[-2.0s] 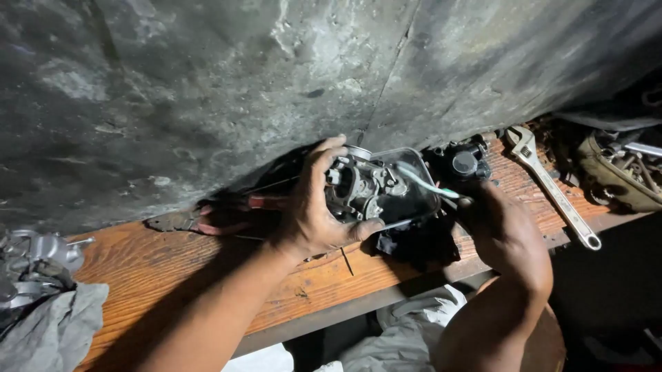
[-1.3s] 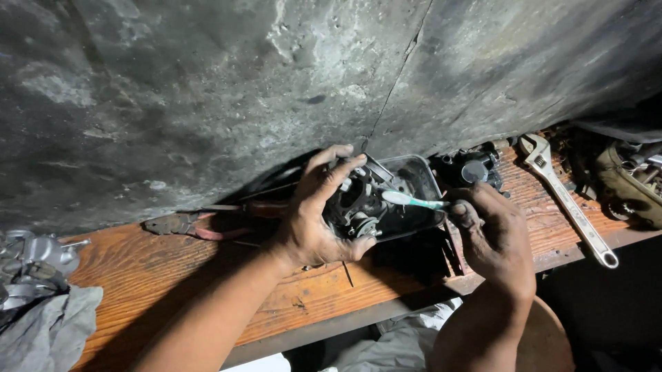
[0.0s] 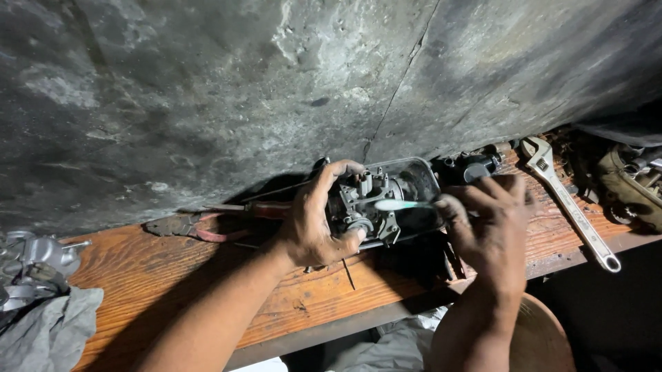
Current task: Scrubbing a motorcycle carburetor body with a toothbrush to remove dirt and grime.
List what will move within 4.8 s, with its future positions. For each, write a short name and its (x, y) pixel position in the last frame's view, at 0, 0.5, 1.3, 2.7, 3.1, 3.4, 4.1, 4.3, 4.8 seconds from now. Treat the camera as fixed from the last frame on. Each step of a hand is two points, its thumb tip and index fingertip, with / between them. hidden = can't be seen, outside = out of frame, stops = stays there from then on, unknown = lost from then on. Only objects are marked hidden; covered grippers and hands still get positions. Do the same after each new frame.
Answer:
green and white toothbrush: (423, 205) (409, 209) (424, 206) (423, 211) (431, 203) (435, 210) (449, 203) (432, 211) (436, 204)
right hand: (441, 202)/(442, 204) (423, 206)/(428, 193) (441, 198)/(442, 195) (445, 199)/(443, 202) (444, 197)/(449, 194) (453, 204)/(455, 201) (470, 199)/(470, 193) (458, 203)/(458, 198) (453, 200)/(459, 198)

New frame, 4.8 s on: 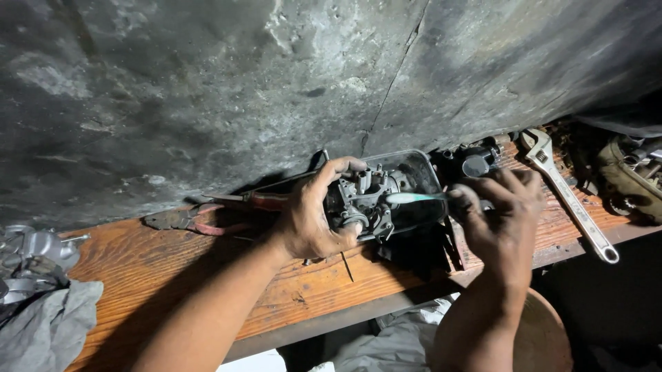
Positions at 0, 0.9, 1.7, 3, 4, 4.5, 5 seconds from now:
metal carburetor body: (359, 200) (360, 204) (356, 189) (355, 188) (355, 184) (348, 182) (354, 182)
green and white toothbrush: (434, 196) (441, 195) (422, 209) (426, 213) (407, 216) (409, 210) (409, 201)
left hand: (354, 228)/(361, 167) (351, 235)/(364, 175) (332, 203)/(339, 143) (337, 198)/(346, 149) (352, 196)/(333, 153) (348, 202)/(315, 166) (377, 224)/(331, 148)
right hand: (451, 192)/(458, 190) (460, 188)/(461, 185) (429, 207)/(441, 195) (446, 202)/(462, 196) (424, 209)/(447, 203) (429, 207)/(444, 201) (432, 203)/(444, 193)

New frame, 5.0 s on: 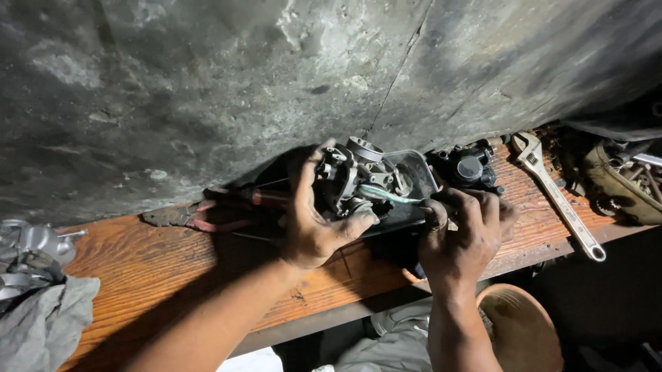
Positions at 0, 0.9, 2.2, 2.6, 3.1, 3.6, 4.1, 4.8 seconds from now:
metal carburetor body: (354, 181) (346, 183) (336, 183) (341, 184) (341, 187) (341, 185) (336, 187) (342, 193)
green and white toothbrush: (407, 200) (404, 201) (405, 194) (417, 196) (413, 202) (426, 205) (403, 212) (415, 220)
left hand: (376, 222)/(332, 147) (360, 197)/(319, 152) (344, 195)/(308, 149) (344, 199)/(313, 154) (354, 200)/(321, 147) (351, 198)/(322, 147) (332, 203)/(312, 140) (344, 198)/(325, 153)
right hand: (429, 202)/(440, 193) (422, 199)/(431, 199) (422, 191)/(429, 188) (431, 195)/(450, 184) (430, 199)/(429, 192) (444, 197)/(443, 198) (387, 216)/(403, 209) (434, 214)/(450, 200)

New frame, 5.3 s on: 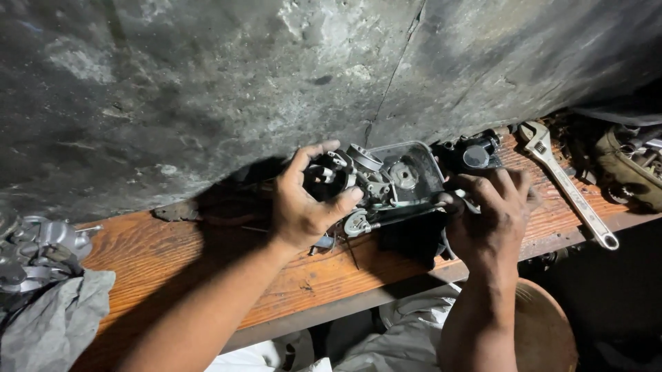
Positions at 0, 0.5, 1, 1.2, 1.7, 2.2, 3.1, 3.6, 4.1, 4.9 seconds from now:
metal carburetor body: (349, 186) (345, 181) (338, 173) (345, 175) (353, 191) stops
green and white toothbrush: (422, 209) (441, 196) (427, 199) (456, 198) (420, 204) (422, 206) (402, 202) (402, 197) (417, 195) (429, 205)
left hand: (357, 191)/(336, 143) (357, 185)/(325, 144) (346, 177)/(314, 143) (342, 187)/(324, 138) (345, 212)/(346, 150) (336, 216)/(351, 155) (366, 242)/(345, 150) (364, 225)/(349, 159) (352, 217)/(348, 147) (348, 219)/(354, 156)
right hand: (436, 193)/(448, 183) (467, 188)/(480, 183) (442, 194)/(461, 192) (486, 193)/(495, 193) (440, 192)/(447, 188) (449, 192)/(447, 193) (426, 188)/(427, 191) (430, 183)/(435, 185) (426, 188)/(451, 190) (440, 191)/(480, 211)

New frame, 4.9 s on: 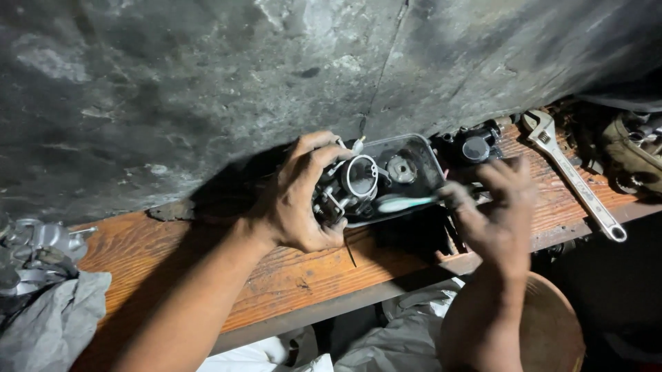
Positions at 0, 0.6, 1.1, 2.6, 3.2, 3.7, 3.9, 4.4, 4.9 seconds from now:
green and white toothbrush: (426, 199) (427, 190) (419, 187) (423, 180) (407, 195) (396, 206) (395, 196) (410, 183) (386, 204)
left hand: (341, 215)/(346, 151) (339, 224)/(344, 154) (336, 227)/(340, 155) (341, 221)/(334, 151) (343, 221)/(336, 154) (369, 208)/(348, 162) (368, 204)/(341, 157) (362, 197)/(330, 146) (367, 206)/(348, 160)
right hand: (437, 184)/(479, 204) (448, 177)/(459, 180) (439, 174)/(446, 175) (449, 167)/(461, 172) (426, 181)/(435, 183) (421, 194)/(429, 190) (416, 182)/(426, 182) (431, 171)/(441, 177) (409, 188)/(419, 193)

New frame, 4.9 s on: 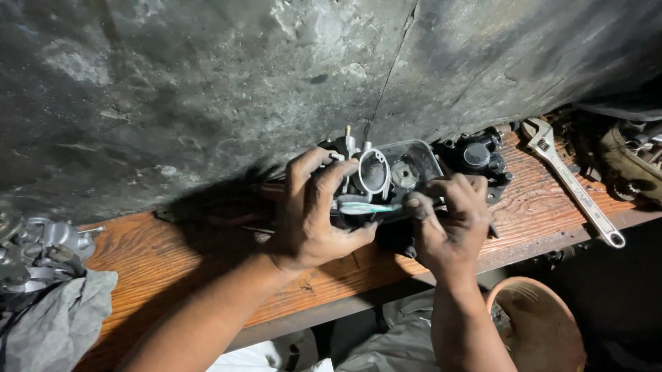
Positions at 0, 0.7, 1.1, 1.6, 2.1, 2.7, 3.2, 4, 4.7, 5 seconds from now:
metal carburetor body: (354, 184) (351, 185) (356, 184) (343, 177) (342, 180) (351, 190) (363, 189) (350, 185) (352, 185) (357, 187)
green and white toothbrush: (389, 208) (435, 189) (393, 202) (438, 180) (404, 197) (443, 186) (432, 200) (430, 192) (439, 192) (407, 193)
left hand: (371, 209)/(353, 164) (369, 208)/(348, 157) (372, 212)/(355, 164) (366, 205)/(329, 148) (353, 212)/(330, 150) (353, 220)/(353, 161) (356, 216)/(375, 181) (348, 208)/(371, 171) (346, 206)/(372, 175) (352, 207)/(378, 182)
right hand: (411, 192)/(421, 198) (448, 176)/(459, 182) (412, 185)/(422, 190) (457, 170)/(476, 174) (379, 197)/(407, 198) (457, 171)/(489, 178) (415, 186)/(440, 185) (449, 188)/(475, 179) (454, 184)/(488, 202) (414, 187)/(443, 191)

